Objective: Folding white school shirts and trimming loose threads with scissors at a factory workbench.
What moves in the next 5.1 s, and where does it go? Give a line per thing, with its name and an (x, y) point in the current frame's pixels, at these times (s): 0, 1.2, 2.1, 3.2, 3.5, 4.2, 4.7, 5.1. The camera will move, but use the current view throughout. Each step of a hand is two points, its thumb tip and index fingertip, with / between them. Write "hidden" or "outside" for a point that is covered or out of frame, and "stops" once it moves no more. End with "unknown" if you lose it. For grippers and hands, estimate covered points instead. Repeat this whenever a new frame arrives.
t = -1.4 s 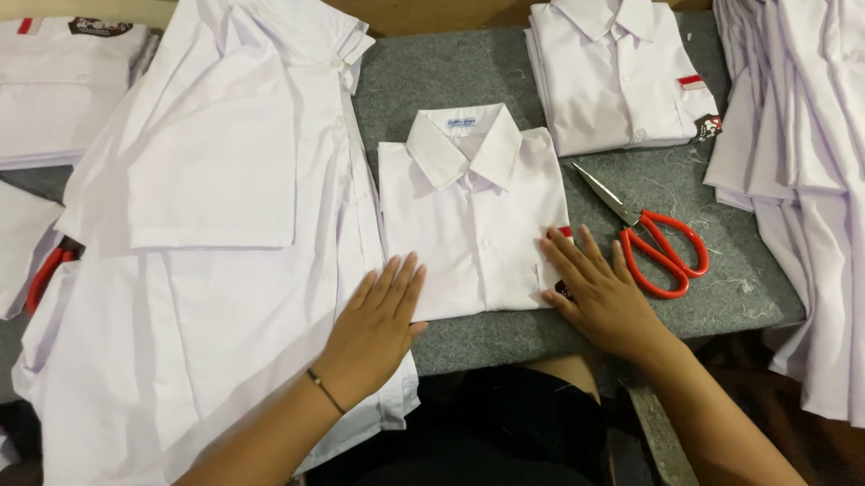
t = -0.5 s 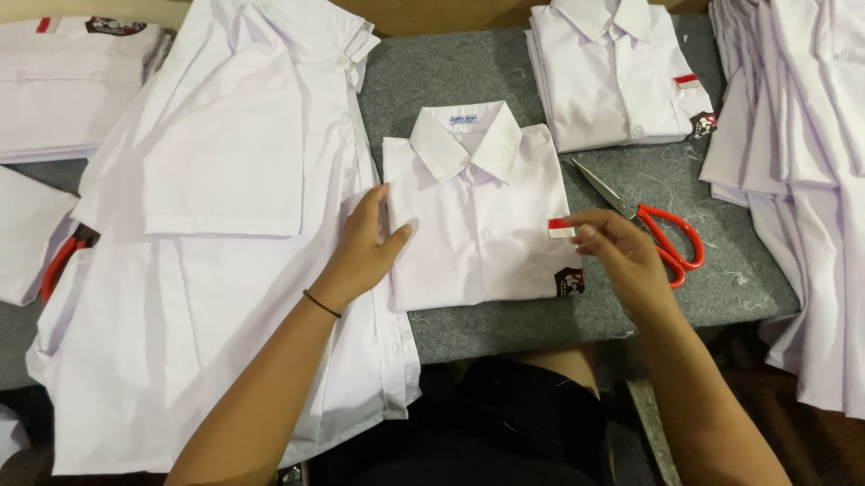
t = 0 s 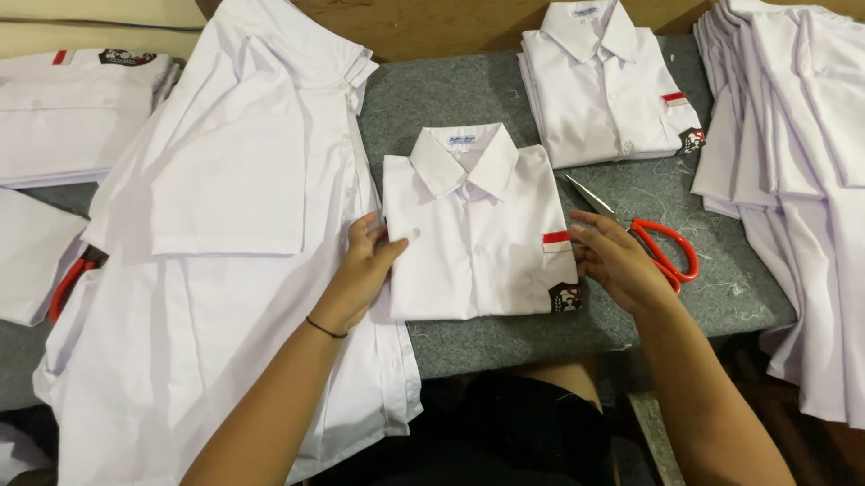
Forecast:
folded white school shirt: (478, 229) (602, 109) (600, 94) (618, 87) stops
left hand: (408, 238)/(373, 215) (543, 65)/(538, 61) (544, 63)/(535, 63) (609, 108)/(601, 79) (600, 87)/(586, 51) (607, 53)/(602, 23) (502, 219)/(509, 185) (411, 285)/(414, 243)
right hand: (574, 228)/(573, 215) (704, 69)/(692, 70) (682, 62)/(678, 63) (598, 45)/(606, 16) (603, 54)/(619, 18) (603, 96)/(616, 58) (515, 229)/(512, 189) (439, 288)/(436, 238)

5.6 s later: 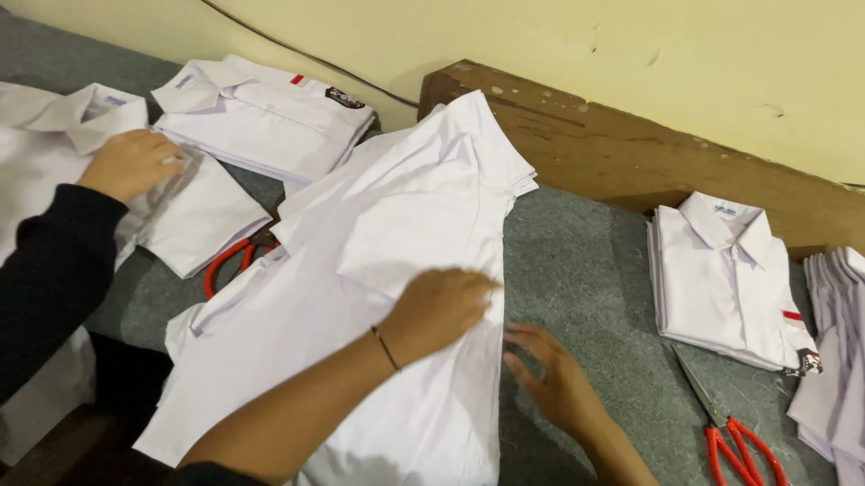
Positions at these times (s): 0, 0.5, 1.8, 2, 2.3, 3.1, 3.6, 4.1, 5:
unbuttoned white school shirt: (365, 317) (388, 330) (411, 312) (415, 317) (411, 313) (654, 366) outside (561, 424) (611, 449)
red-handled scissors: (727, 435) (727, 435) (727, 435) (727, 435) (727, 435) (727, 435) (727, 435) (727, 435) (797, 463)
left hand: (486, 300)/(499, 289) (414, 228)/(414, 221) (473, 226)/(462, 203) (483, 214)/(464, 195) (448, 225)/(447, 207) (662, 221)/(672, 171) (670, 294)/(693, 268) (457, 268)/(450, 260) outside/(602, 481)
right hand: (507, 361)/(502, 339) (474, 275)/(472, 268) (493, 206)/(498, 206) (470, 218)/(473, 214) (463, 242)/(457, 227) outside/(849, 270) outside (754, 358)/(741, 344) (815, 482)/(816, 477)

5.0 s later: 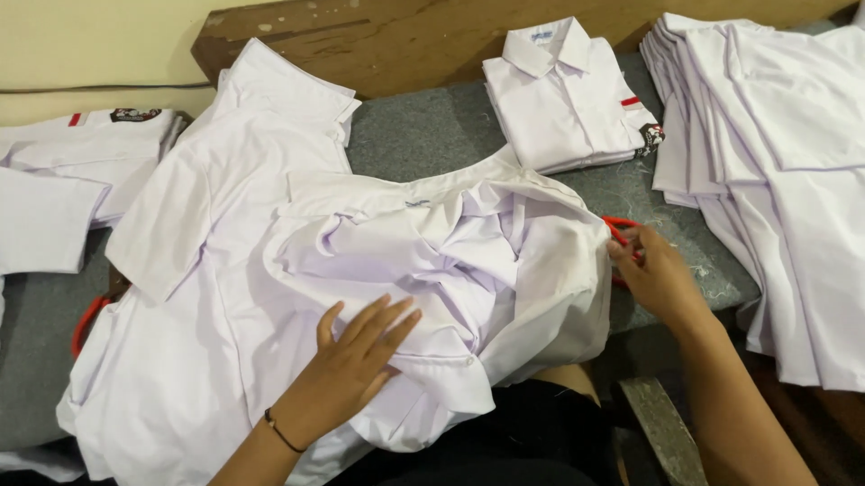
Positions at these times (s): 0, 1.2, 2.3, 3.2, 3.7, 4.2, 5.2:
unbuttoned white school shirt: (432, 290) (416, 292) (441, 294) (476, 303) (464, 258) (513, 375) (464, 322)
red-handled scissors: (620, 240) (667, 234) (680, 236) stops
left hand: (393, 371)/(417, 317) (306, 396)/(347, 374) (443, 189)/(442, 157) (513, 183)/(491, 179) unknown
right hand: (612, 246)/(622, 243) (682, 261)/(685, 242) (656, 251)/(659, 250) (690, 327)/(668, 287) (729, 261)/(721, 262) (815, 212)/(813, 215) (645, 207)/(649, 203)

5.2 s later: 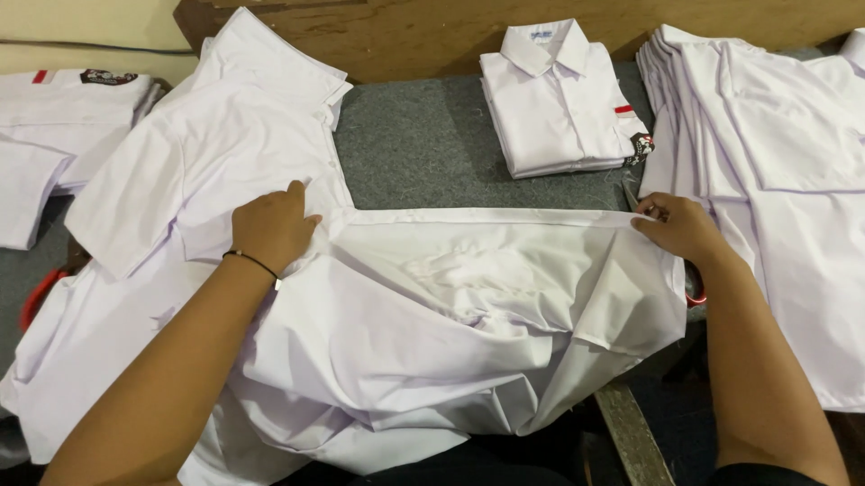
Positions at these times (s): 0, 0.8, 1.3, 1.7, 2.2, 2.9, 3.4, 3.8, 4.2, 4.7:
unbuttoned white school shirt: (446, 324) (437, 320) (435, 309) (436, 303) (437, 308) (431, 303) (434, 304) (434, 304) (434, 304) (428, 311)
left hand: (315, 217)/(299, 187) (494, 293)/(490, 247) (480, 267)/(470, 236) (477, 263)/(464, 237) (477, 263)/(466, 237) (477, 263)/(467, 239) (475, 260)/(466, 238) (476, 261)/(468, 238) (467, 269)/(462, 238) (399, 218)/(402, 221)
right hand: (635, 220)/(638, 217) (544, 206)/(545, 202) (481, 220)/(476, 205) (478, 218)/(476, 212) (476, 222)/(477, 215) (480, 213)/(481, 206) (489, 207)/(489, 204) (474, 220)/(476, 204) (486, 202)/(490, 205) (598, 189)/(597, 201)

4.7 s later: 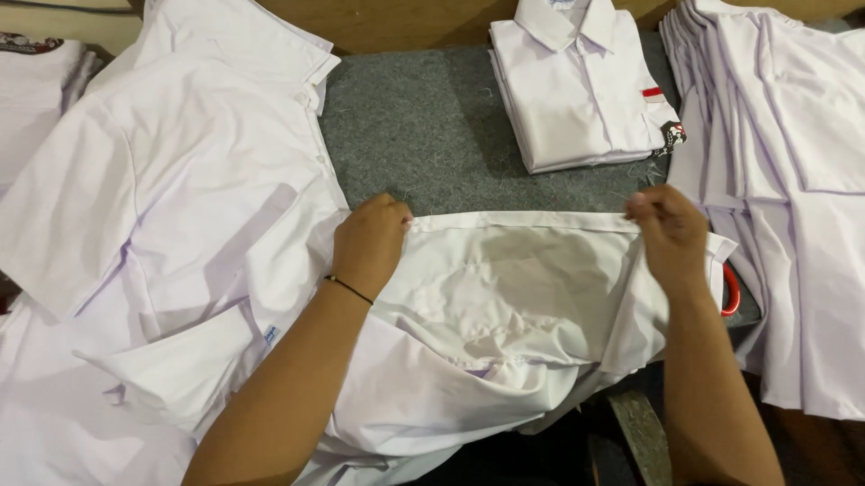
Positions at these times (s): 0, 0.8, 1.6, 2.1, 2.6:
red-handled scissors: (727, 283) (727, 283) (727, 283) (722, 287) (792, 258)
left hand: (403, 225)/(406, 228) (391, 225)/(399, 225) (377, 228)/(398, 216) (408, 227)/(411, 223) (395, 225)/(411, 225)
right hand: (636, 196)/(632, 209) (704, 281)/(702, 270) (732, 300)/(735, 252) (712, 320)/(733, 271) (773, 290)/(809, 278)

